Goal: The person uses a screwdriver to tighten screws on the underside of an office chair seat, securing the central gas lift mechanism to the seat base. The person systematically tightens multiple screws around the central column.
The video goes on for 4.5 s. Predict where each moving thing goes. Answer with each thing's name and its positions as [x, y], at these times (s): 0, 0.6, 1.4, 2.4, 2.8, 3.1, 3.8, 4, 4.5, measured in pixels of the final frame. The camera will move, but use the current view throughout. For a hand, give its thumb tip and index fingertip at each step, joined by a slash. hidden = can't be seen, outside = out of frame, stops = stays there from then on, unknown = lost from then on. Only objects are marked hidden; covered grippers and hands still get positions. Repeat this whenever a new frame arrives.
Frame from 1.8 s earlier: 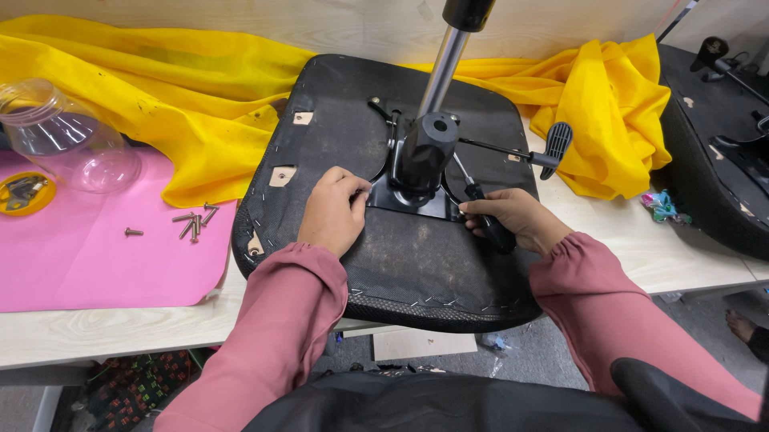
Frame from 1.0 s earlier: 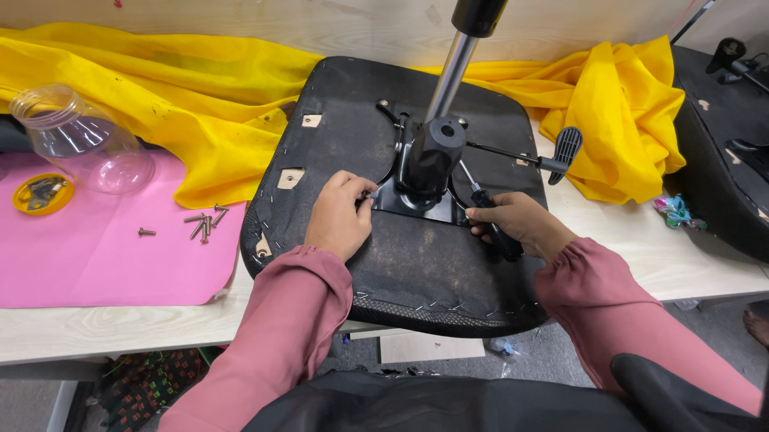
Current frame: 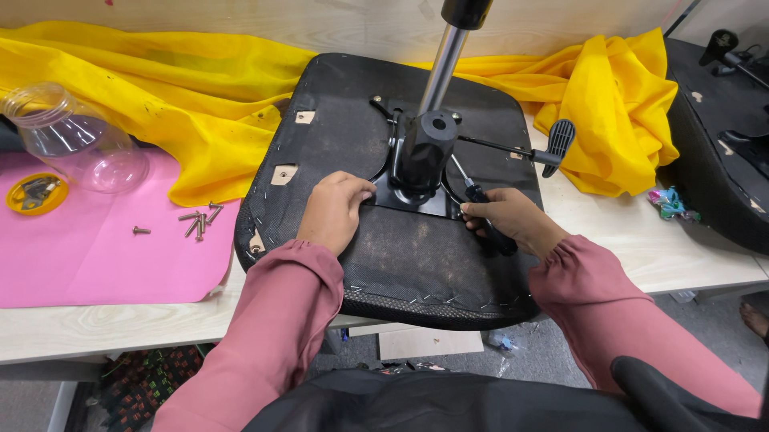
black-handled screwdriver: [475, 193] [478, 192] [479, 193] [503, 171] [551, 128] [568, 149] [552, 162] stops
left hand: [364, 191]/[371, 187] [358, 184]/[360, 186] [362, 187]/[353, 191] [356, 141]/[346, 144] [477, 210]/[458, 195] [485, 220]/[469, 207] [477, 215]/[469, 207] stops
right hand: [465, 208]/[466, 215] [468, 205]/[467, 211] [468, 206]/[467, 212] [500, 190]/[495, 194] [573, 150]/[577, 129] [591, 132]/[604, 84] [564, 157]/[573, 99] [564, 158]/[575, 94] [566, 156]/[582, 88]

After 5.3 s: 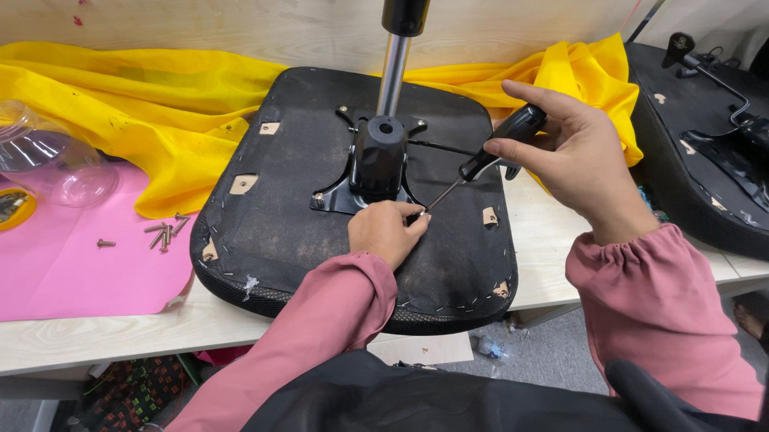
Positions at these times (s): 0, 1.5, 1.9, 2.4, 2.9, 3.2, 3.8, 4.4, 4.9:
black-handled screwdriver: [479, 161] [469, 162] [464, 162] [449, 160] [450, 155] [447, 154] [447, 154] [457, 149] [459, 158]
left hand: [426, 219]/[420, 212] [426, 226]/[419, 213] [435, 207]/[419, 190] [471, 173]/[442, 154] [471, 174]/[448, 157] [465, 174]/[450, 163] [463, 170]/[459, 161] [468, 167]/[458, 158] [474, 175]/[461, 161]
right hand: [493, 154]/[505, 89] [497, 135]/[488, 103] [493, 124]/[489, 94] [463, 131]/[465, 101] [467, 127]/[460, 103] [459, 128]/[450, 99] [460, 122]/[452, 93] [478, 124]/[472, 89] [464, 128]/[467, 105]

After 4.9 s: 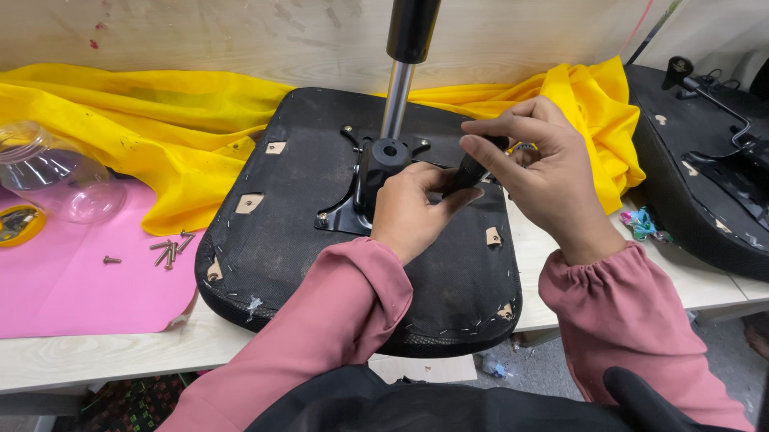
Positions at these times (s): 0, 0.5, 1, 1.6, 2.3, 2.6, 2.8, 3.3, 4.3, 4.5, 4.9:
black-handled screwdriver: [463, 178] [454, 180] [457, 182] [448, 185] [450, 174] [452, 178] [450, 170] [445, 168] [448, 167] [448, 173] [460, 170]
left hand: [477, 195]/[465, 180] [479, 194]/[443, 172] [479, 206]/[459, 184] [473, 201]/[457, 185] [473, 184]/[456, 185] [474, 196]/[456, 183] [467, 189]/[450, 177] [462, 189]/[445, 182] [454, 183]/[457, 155] [468, 189]/[455, 160] [459, 180]/[463, 155]
right hand: [468, 149]/[471, 127] [460, 155]/[463, 134] [460, 154]/[463, 128] [455, 156]/[459, 123] [470, 145]/[457, 111] [450, 150]/[450, 121] [465, 146]/[456, 106] [450, 145]/[444, 108] [457, 142]/[452, 115] [457, 147]/[453, 119] [469, 146]/[463, 127]

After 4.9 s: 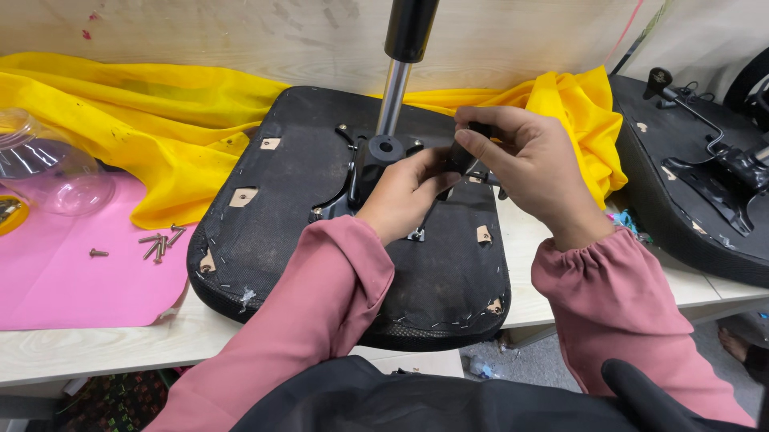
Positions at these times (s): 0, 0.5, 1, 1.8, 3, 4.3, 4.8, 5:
black-handled screwdriver: [457, 166] [454, 162] [460, 161] [450, 173] [459, 173] [460, 184] [448, 171] [444, 172]
left hand: [456, 176]/[460, 152] [453, 171]/[456, 164] [457, 172]/[459, 160] [469, 183]/[458, 171] [454, 183]/[460, 171] [475, 193]/[463, 196] [462, 184]/[462, 178] [459, 183]/[462, 178]
right hand: [467, 141]/[461, 124] [472, 135]/[463, 111] [480, 126]/[464, 102] [456, 142]/[458, 102] [461, 146]/[472, 116] [475, 155]/[468, 133] [476, 162]/[445, 105] [464, 157]/[439, 104]

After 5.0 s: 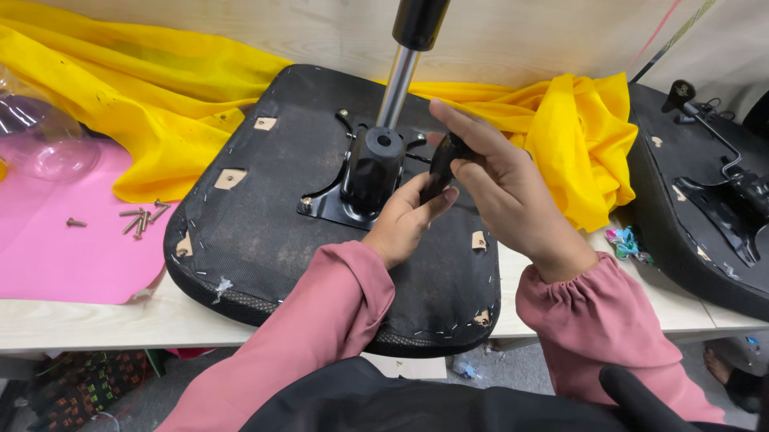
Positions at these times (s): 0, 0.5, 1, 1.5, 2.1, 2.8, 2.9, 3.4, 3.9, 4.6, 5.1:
black-handled screwdriver: [437, 180] [438, 172] [441, 160] [429, 168] [427, 172] [444, 179] [445, 179] [444, 177] [439, 182] stops
left hand: [453, 193]/[457, 186] [457, 193]/[432, 176] [443, 179]/[443, 176] [443, 188]/[441, 190] [438, 186]/[427, 174] [454, 196]/[440, 176] [454, 205]/[439, 183] [444, 203]/[450, 181] [436, 204]/[442, 188] [427, 212]/[432, 208] [418, 222]/[430, 204]
right hand: [458, 168]/[436, 110] [454, 146]/[453, 99] [446, 130]/[447, 94] [437, 133]/[431, 99] [421, 137]/[428, 98] [474, 145]/[485, 105] [467, 147]/[497, 98] [453, 145]/[459, 109] [445, 159]/[451, 117] [434, 157]/[449, 117] [444, 139]/[457, 111]

